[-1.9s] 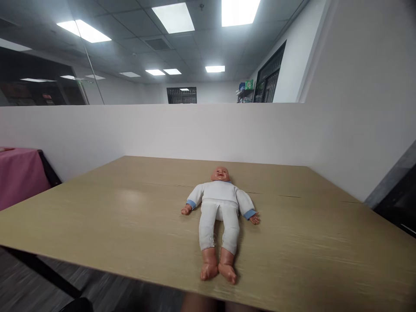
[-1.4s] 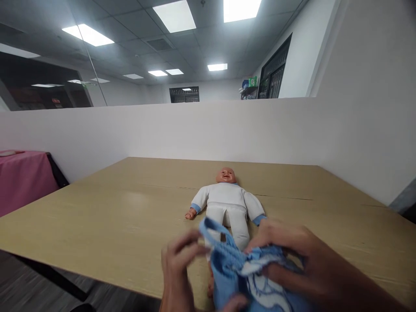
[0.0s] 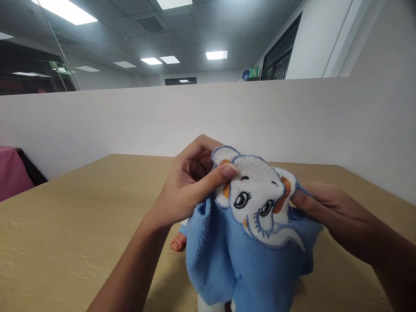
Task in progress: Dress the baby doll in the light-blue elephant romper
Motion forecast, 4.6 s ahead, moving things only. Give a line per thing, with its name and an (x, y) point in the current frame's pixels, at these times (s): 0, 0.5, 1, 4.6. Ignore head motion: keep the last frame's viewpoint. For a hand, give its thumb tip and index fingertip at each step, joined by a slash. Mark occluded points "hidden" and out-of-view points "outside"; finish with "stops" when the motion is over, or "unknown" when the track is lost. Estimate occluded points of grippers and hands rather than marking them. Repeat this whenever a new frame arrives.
light-blue elephant romper: (250, 238) (263, 248) (247, 246) outside
left hand: (239, 166)/(223, 165) (243, 182)/(239, 178) (239, 183)/(232, 192) outside/(205, 299)
right hand: (288, 188)/(270, 202) (299, 172)/(303, 194) (269, 185)/(280, 206) outside

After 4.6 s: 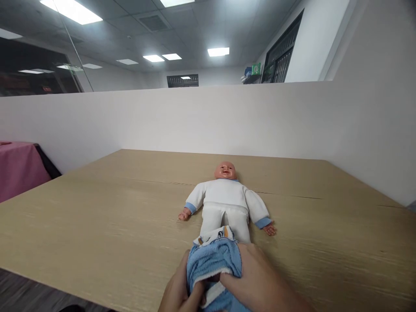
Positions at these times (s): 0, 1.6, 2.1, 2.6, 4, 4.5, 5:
light-blue elephant romper: (216, 269) (212, 260) (221, 252) (225, 251) (240, 249) (241, 249) (241, 244)
left hand: (209, 270)/(204, 245) (199, 270)/(193, 247) (198, 240)/(201, 228) (205, 236)/(205, 211) (238, 238)/(238, 243) (233, 240)/(237, 243) (227, 248)/(240, 236)
right hand: (228, 272)/(212, 261) (227, 276)/(213, 240) (229, 262)/(221, 220) (244, 244)/(236, 231) (269, 274)/(244, 257) (269, 253)/(247, 254) (259, 237)/(242, 237)

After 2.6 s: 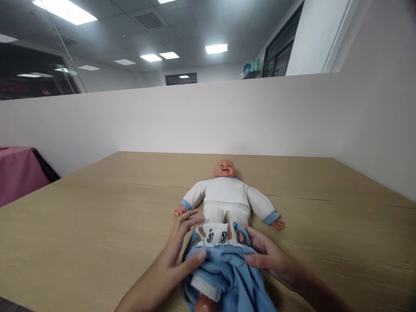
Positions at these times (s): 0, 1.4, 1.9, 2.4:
light-blue elephant romper: (226, 269) (243, 263) (245, 263) (244, 257)
left hand: (202, 252)/(203, 220) (241, 252)/(241, 255) (235, 253)/(240, 254) (228, 263)/(242, 246)
right hand: (248, 260)/(238, 242) (278, 298)/(248, 270) (277, 269)/(251, 267) (264, 250)/(245, 247)

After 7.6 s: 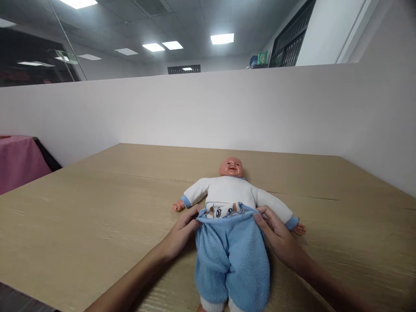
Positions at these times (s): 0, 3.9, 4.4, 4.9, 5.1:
baby doll with white cloth body: (230, 199) (234, 206) (234, 207) stops
light-blue elephant romper: (232, 251) (234, 232) (235, 234) stops
left hand: (203, 221)/(205, 222) (208, 191)/(209, 198) (211, 190)/(212, 195) (210, 191)/(212, 195) (211, 196)/(210, 200)

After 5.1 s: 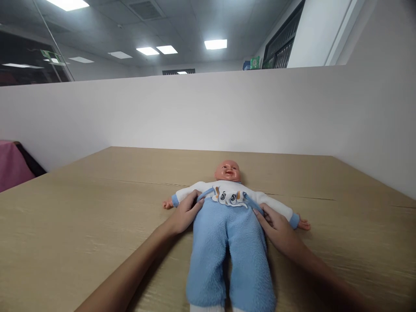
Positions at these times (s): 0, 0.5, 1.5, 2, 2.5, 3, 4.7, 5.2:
light-blue elephant romper: (229, 243) (231, 238) (228, 241) (229, 238) (228, 236) (227, 236) (227, 234) (228, 231)
left hand: (205, 200)/(204, 205) (202, 194)/(203, 201) (202, 193)/(202, 196) (200, 192)/(201, 192) (200, 196)/(201, 192) (201, 203)/(203, 195) unknown
right hand: (253, 212)/(257, 219) (258, 203)/(250, 200) (258, 205)/(256, 210) (246, 177)/(244, 184) (197, 191)/(190, 192) (213, 178)/(202, 173) (213, 182)/(209, 183) (217, 179)/(215, 182)

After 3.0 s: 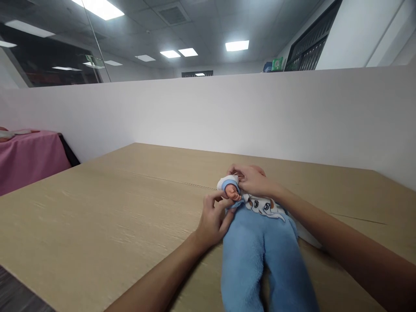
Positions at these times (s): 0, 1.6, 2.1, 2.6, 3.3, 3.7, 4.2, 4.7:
baby doll with white cloth body: (260, 222) (256, 218) stops
light-blue elephant romper: (264, 251) (259, 247) (260, 244) (258, 245) (259, 245) (258, 245) (263, 254) (263, 257)
right hand: (241, 184)/(229, 178) (244, 189)/(238, 189) (247, 186)/(244, 189) (245, 186)/(241, 188) (245, 196)/(250, 197) (282, 208)/(283, 203) (323, 240)/(325, 223) (296, 211)/(288, 203)

